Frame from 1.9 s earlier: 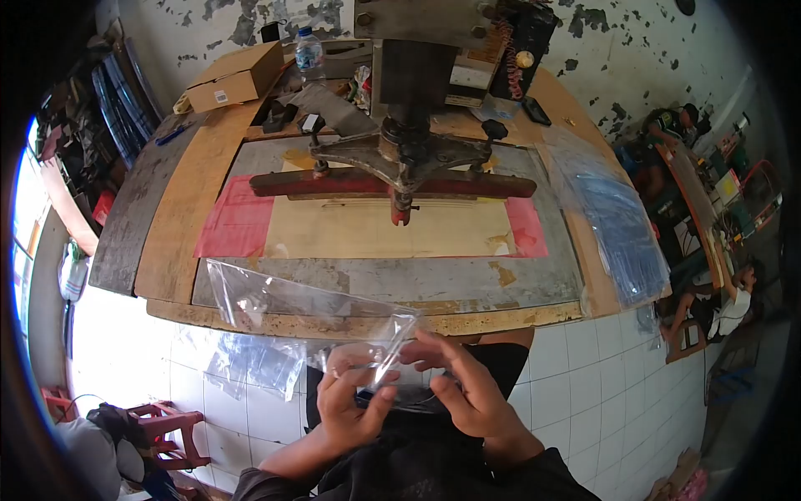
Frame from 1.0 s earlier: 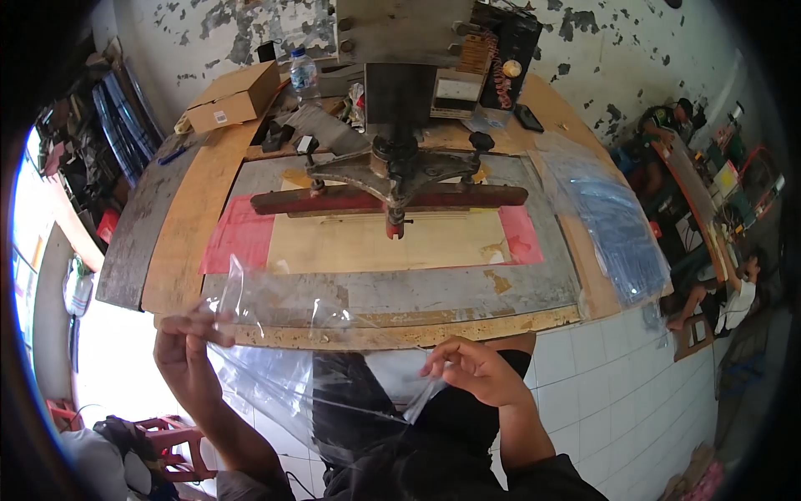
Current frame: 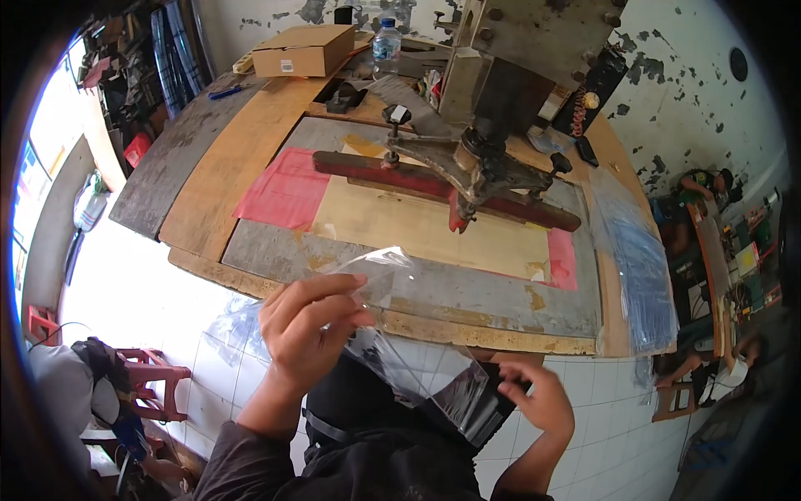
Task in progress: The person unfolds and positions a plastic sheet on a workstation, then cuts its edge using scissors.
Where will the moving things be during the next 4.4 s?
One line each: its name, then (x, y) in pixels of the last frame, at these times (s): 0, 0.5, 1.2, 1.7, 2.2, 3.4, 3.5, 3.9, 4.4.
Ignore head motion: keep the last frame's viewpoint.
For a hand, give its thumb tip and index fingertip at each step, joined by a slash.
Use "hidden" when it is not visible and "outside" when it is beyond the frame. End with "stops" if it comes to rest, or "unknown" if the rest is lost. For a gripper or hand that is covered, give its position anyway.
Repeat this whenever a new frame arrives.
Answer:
clear plastic sheet: (407, 351) (419, 367) (436, 373) (449, 381) (460, 375) (456, 352) (453, 350) (455, 359) (454, 338)
left hand: (379, 318)/(346, 302) (430, 394)/(422, 383) (435, 389)/(428, 374) (444, 358)/(432, 348) (434, 341)/(429, 321) (407, 309)/(393, 302) (406, 295)/(395, 290) (401, 352)/(402, 346) (378, 276)/(379, 269)
right hand: (503, 385)/(507, 367) (459, 320)/(454, 303) (438, 400)/(446, 347) (444, 374)/(458, 346) (477, 331)/(486, 318) (549, 296)/(548, 291) (548, 295)/(548, 290) (536, 307)/(535, 308) (553, 302)/(551, 301)

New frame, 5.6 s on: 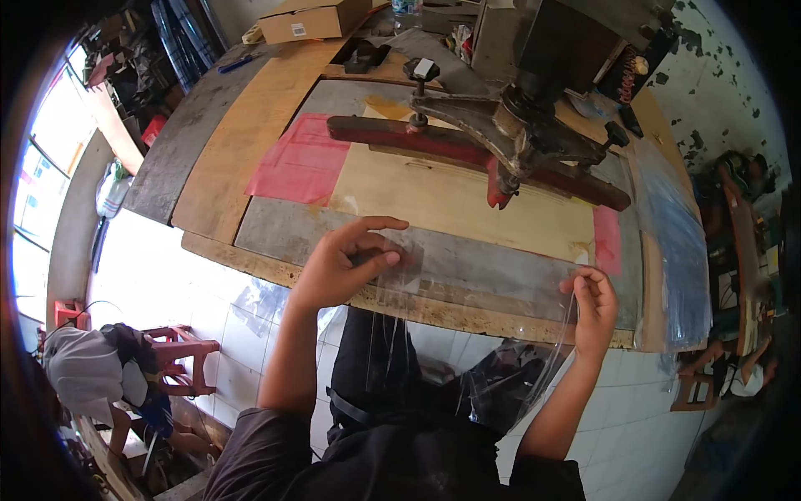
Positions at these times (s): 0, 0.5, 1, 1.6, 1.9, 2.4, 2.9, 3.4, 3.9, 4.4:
right hand: (581, 277)/(576, 274) (586, 280)/(582, 265) (578, 287)/(575, 269) (567, 301)/(570, 280) (566, 301)/(571, 278) (564, 318)/(567, 306) (590, 287)/(584, 284) (585, 282)/(583, 285) (592, 279)/(603, 274) (576, 301)/(584, 277)

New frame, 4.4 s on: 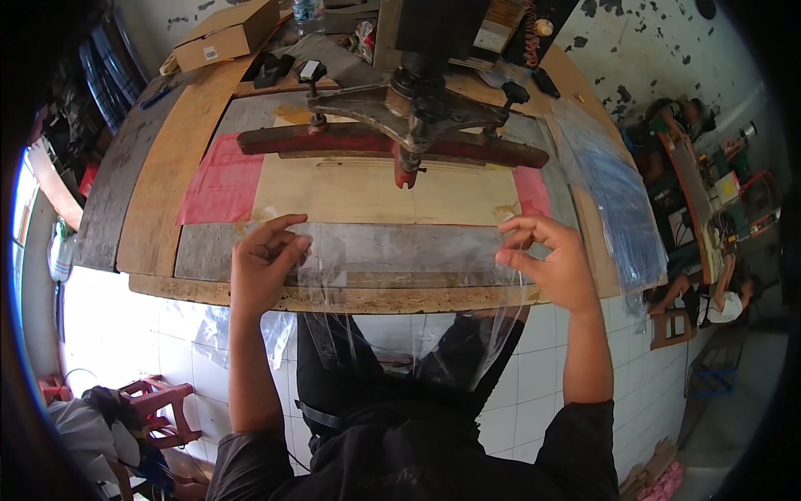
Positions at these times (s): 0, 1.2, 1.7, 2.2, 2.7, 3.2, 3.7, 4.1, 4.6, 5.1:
clear plastic sheet: (405, 304) (397, 306) (395, 302) (396, 303) (405, 299) (403, 298) (397, 301) (410, 292) stops
left hand: (304, 241)/(302, 221) (303, 245)/(301, 222) (308, 246)/(307, 225) (307, 248)/(305, 228) (313, 242)/(325, 235) (312, 239)/(322, 245) (310, 239)/(315, 242) stops
right hand: (501, 261)/(505, 235) (500, 238)/(503, 229) (502, 238)/(504, 227) (500, 239)/(501, 229) (503, 236)/(504, 227) (502, 236)/(505, 226) (507, 238)/(509, 227) (511, 242)/(511, 229) (506, 247)/(510, 228) (513, 242)/(515, 229)

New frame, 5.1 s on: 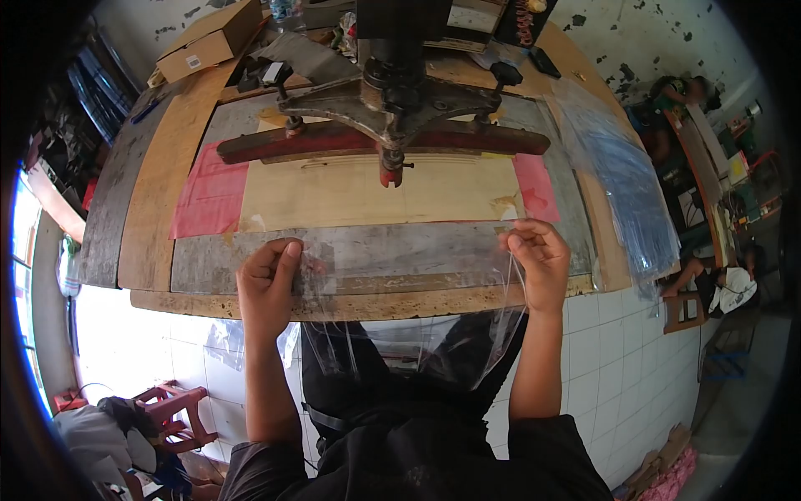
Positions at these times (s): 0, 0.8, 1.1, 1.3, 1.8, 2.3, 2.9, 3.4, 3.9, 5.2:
clear plastic sheet: (405, 298) (401, 304) (387, 309) (389, 307) (386, 305) (402, 297) (406, 330) (412, 334) (404, 276) (405, 243)
left hand: (295, 243)/(303, 247) (295, 248)/(302, 250) (294, 250)/(305, 251) (294, 251)/(304, 256) (295, 251)/(304, 257) (297, 248)/(305, 252) (300, 317)/(303, 318) (277, 287)/(283, 292) (303, 195)/(297, 193) (302, 187)/(305, 178)
right hand: (512, 239)/(515, 225) (518, 235)/(518, 219) (510, 242)/(510, 230) (511, 243)/(511, 244) (514, 243)/(511, 245) (521, 248)/(515, 246) (512, 305)/(511, 295) (536, 275)/(539, 276) (488, 182)/(494, 187) (490, 177)/(480, 164)

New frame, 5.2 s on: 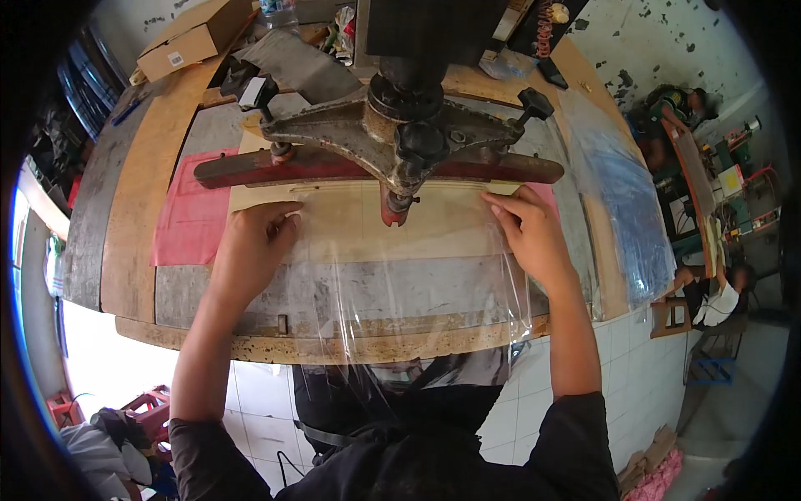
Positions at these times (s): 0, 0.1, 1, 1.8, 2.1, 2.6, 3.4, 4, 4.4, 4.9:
left hand: (291, 221)/(294, 208) (291, 217)/(293, 205) (295, 214)/(296, 202) (290, 217)/(294, 199) (290, 218)/(294, 200) (290, 218)/(293, 202) (288, 219)/(294, 199) (290, 215)/(294, 194) (291, 218)/(293, 202) (252, 296)/(251, 273)
right hand: (499, 211)/(489, 195) (498, 209)/(488, 193) (500, 209)/(490, 195) (497, 205)/(485, 191) (497, 205)/(486, 190) (497, 205)/(486, 190) (499, 211)/(489, 195) (501, 210)/(491, 196) (505, 222)/(495, 205) (479, 495)/outside

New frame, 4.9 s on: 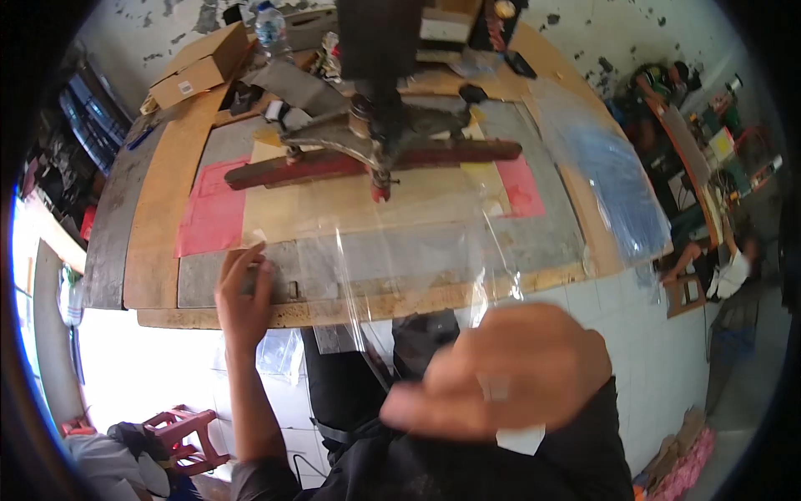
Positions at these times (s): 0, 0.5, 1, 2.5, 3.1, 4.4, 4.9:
left hand: (268, 260)/(267, 242) (246, 266)/(244, 252) (247, 269)/(248, 261) stops
right hand: (456, 384)/(428, 381) (552, 397)/(563, 392) (571, 213)/(567, 215) (574, 217)/(564, 224) stops

